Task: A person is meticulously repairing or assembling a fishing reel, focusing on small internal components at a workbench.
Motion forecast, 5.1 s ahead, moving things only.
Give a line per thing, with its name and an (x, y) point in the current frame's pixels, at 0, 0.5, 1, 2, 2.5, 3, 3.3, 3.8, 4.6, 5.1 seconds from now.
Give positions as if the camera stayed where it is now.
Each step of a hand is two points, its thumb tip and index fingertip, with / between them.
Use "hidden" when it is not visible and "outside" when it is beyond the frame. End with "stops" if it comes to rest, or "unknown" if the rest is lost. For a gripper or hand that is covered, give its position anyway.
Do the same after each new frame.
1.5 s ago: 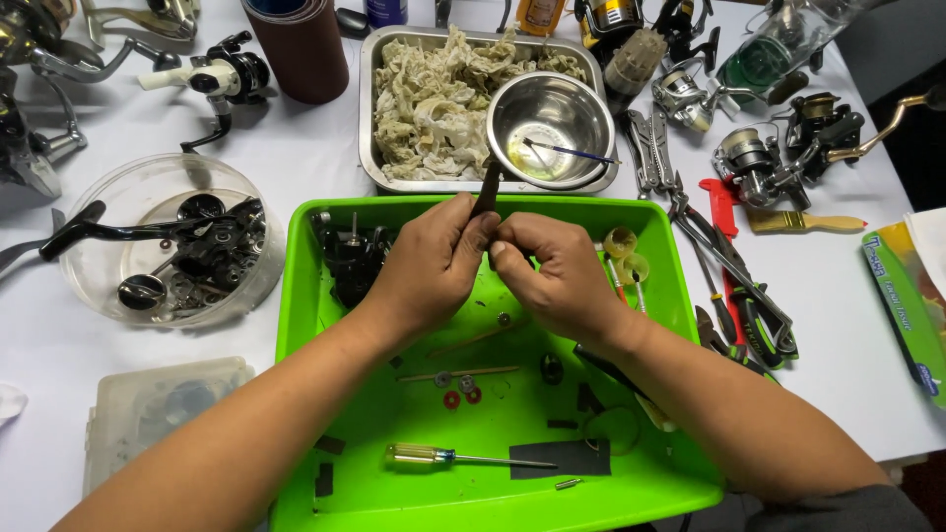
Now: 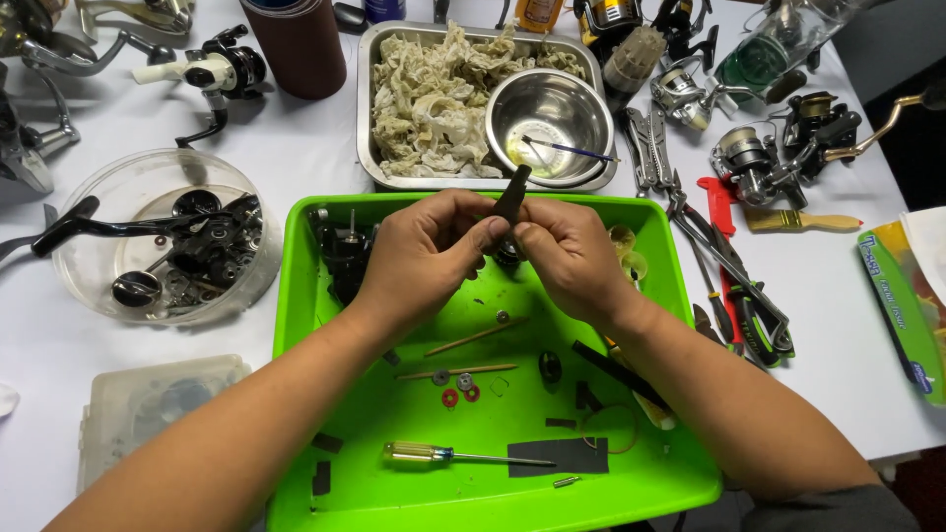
folded dark sandpaper strip: (511, 197) (486, 183) (488, 187) (487, 201) (491, 197) (485, 190) stops
left hand: (499, 223)/(500, 213) (484, 207)/(482, 214) (487, 216)/(491, 222) (491, 220)/(490, 230) (490, 220)/(492, 225) (487, 215)/(484, 232) stops
right hand: (516, 219)/(517, 250) (504, 213)/(495, 235) (502, 220)/(508, 248) (507, 223)/(509, 256) (510, 221)/(507, 254) (506, 227)/(502, 258) stops

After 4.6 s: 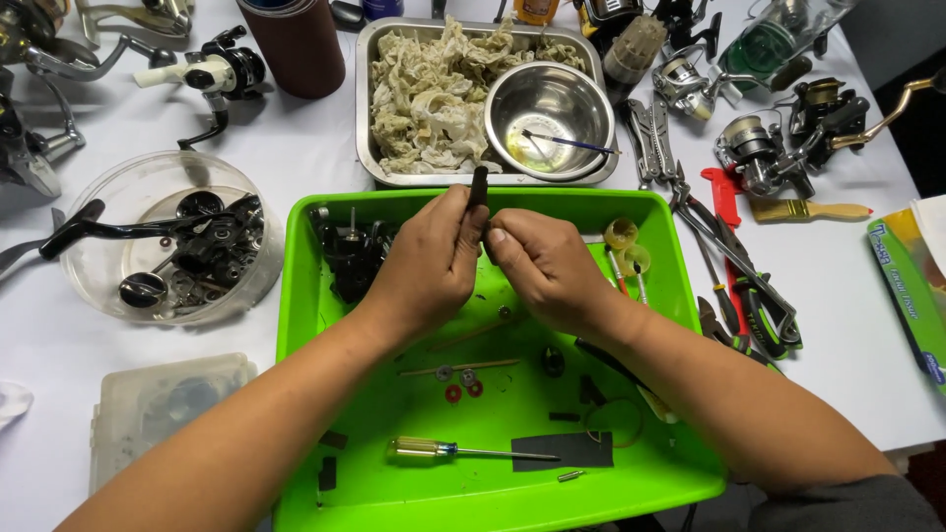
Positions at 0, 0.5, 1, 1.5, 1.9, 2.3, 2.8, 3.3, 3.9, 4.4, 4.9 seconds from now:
left hand: (481, 210)/(480, 229) (485, 213)/(484, 230) (487, 211)/(483, 226) (478, 198)/(484, 200) (485, 205)/(495, 204) (485, 211)/(494, 211) (487, 211)/(494, 214) (466, 197)/(475, 204) (481, 208)/(486, 217) stops
right hand: (502, 224)/(500, 256) (504, 225)/(503, 259) (506, 216)/(502, 252) (519, 199)/(513, 237) (519, 204)/(518, 242) (509, 209)/(514, 246) (505, 212)/(517, 250) (491, 203)/(490, 231) (501, 210)/(505, 244) (498, 209)/(514, 242) (497, 215)/(510, 250)

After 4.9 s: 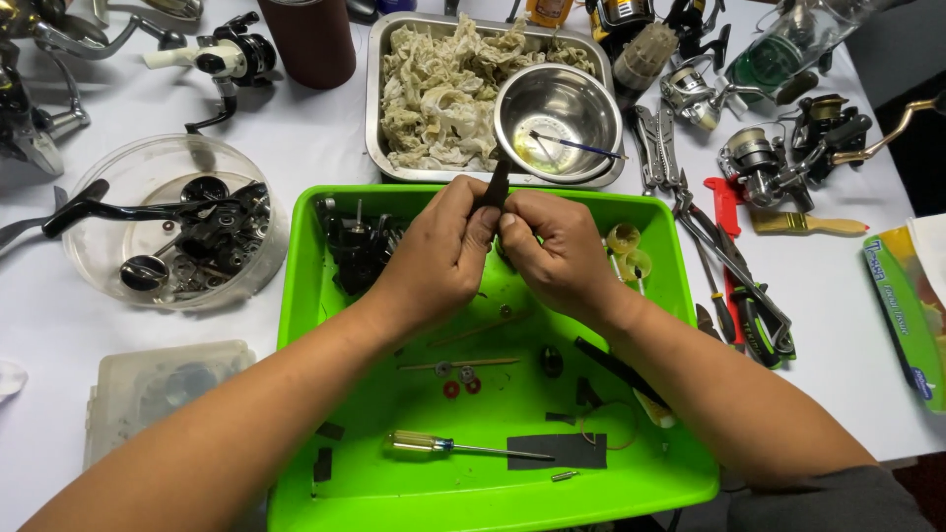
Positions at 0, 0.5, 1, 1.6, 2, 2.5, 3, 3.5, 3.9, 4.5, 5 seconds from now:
folded dark sandpaper strip: (497, 186) (493, 175) (487, 175) (493, 180) (491, 175) (489, 174) (486, 182) (482, 163) (497, 190) stops
left hand: (488, 205)/(494, 218) (490, 200)/(495, 215) (484, 200)/(489, 219) (488, 204)/(491, 220) (487, 202)/(490, 221) (486, 204)/(487, 224) (491, 205)/(491, 225) (479, 183)/(482, 202) (494, 206)/(500, 208) stops

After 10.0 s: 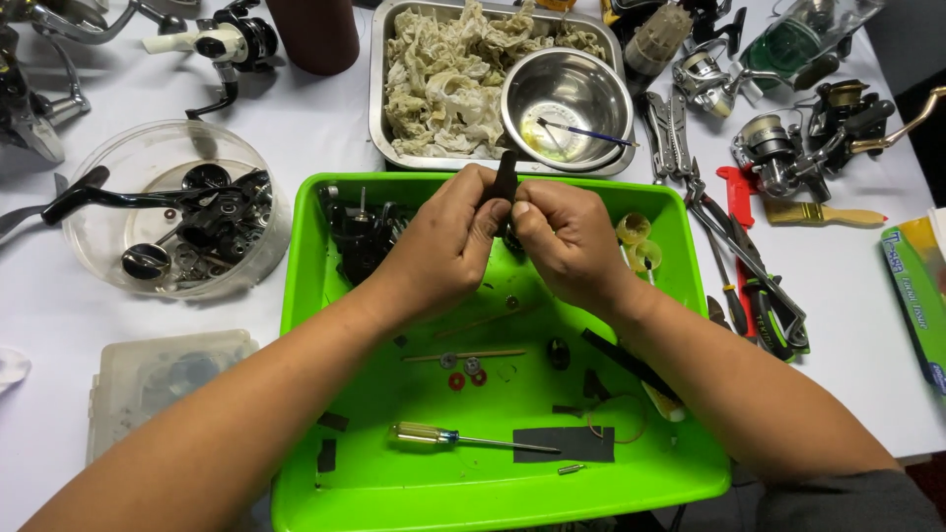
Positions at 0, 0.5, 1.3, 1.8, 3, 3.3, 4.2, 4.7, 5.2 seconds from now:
folded dark sandpaper strip: (504, 177) (504, 178) (506, 179) (503, 176) (491, 165) (493, 161) (488, 156) (489, 156) (490, 164)
small metal washer: hidden hidden hidden hidden (506, 207) (523, 193) (504, 179) (507, 172) hidden
left hand: (504, 197)/(505, 208) (503, 197)/(503, 211) (504, 198)/(502, 212) (502, 198)/(502, 211) (495, 185)/(494, 210) (492, 184)/(495, 199) (485, 176)/(491, 184) (487, 181)/(493, 189) (490, 182)/(490, 194)
right hand: (517, 201)/(534, 242) (515, 204)/(535, 242) (516, 205)/(536, 244) (517, 205)/(535, 242) (516, 197)/(526, 240) (535, 188)/(546, 226) (519, 181)/(500, 193) (520, 172)/(506, 183) (509, 187)/(497, 200)

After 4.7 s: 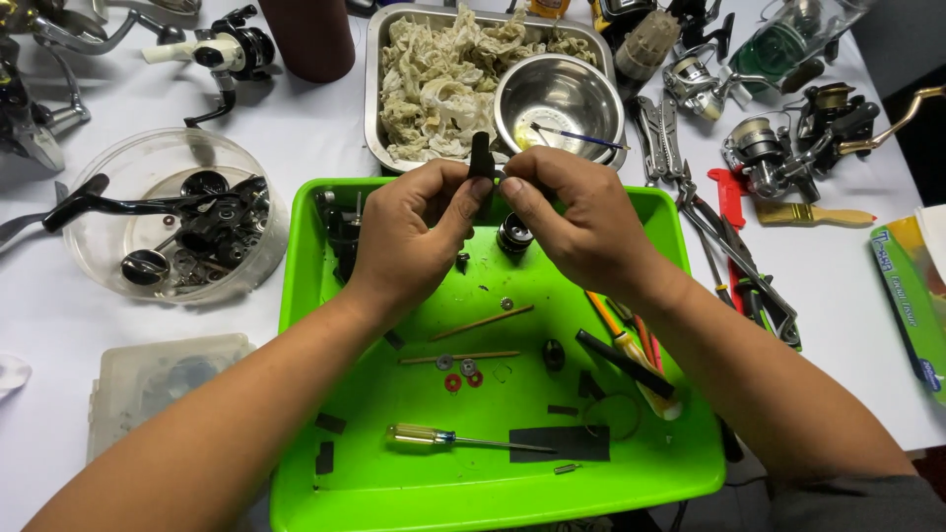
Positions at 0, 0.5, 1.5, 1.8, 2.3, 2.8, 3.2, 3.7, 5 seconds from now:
folded dark sandpaper strip: (480, 160) (481, 168) (491, 177) (497, 178) (493, 171) (493, 175) stops
left hand: (479, 183)/(484, 191) (482, 185)/(482, 196) (485, 190)/(495, 201) (489, 198)/(495, 209) (486, 188)/(492, 201) (488, 196)/(491, 198) (486, 198)/(490, 212) stops
right hand: (511, 175)/(497, 186) (500, 190)/(489, 203) (504, 199)/(494, 222) (506, 205)/(502, 231) (512, 193)/(507, 217) (508, 195)/(499, 210) (496, 209)/(496, 230) (496, 208)/(503, 233) (500, 207)/(506, 234)

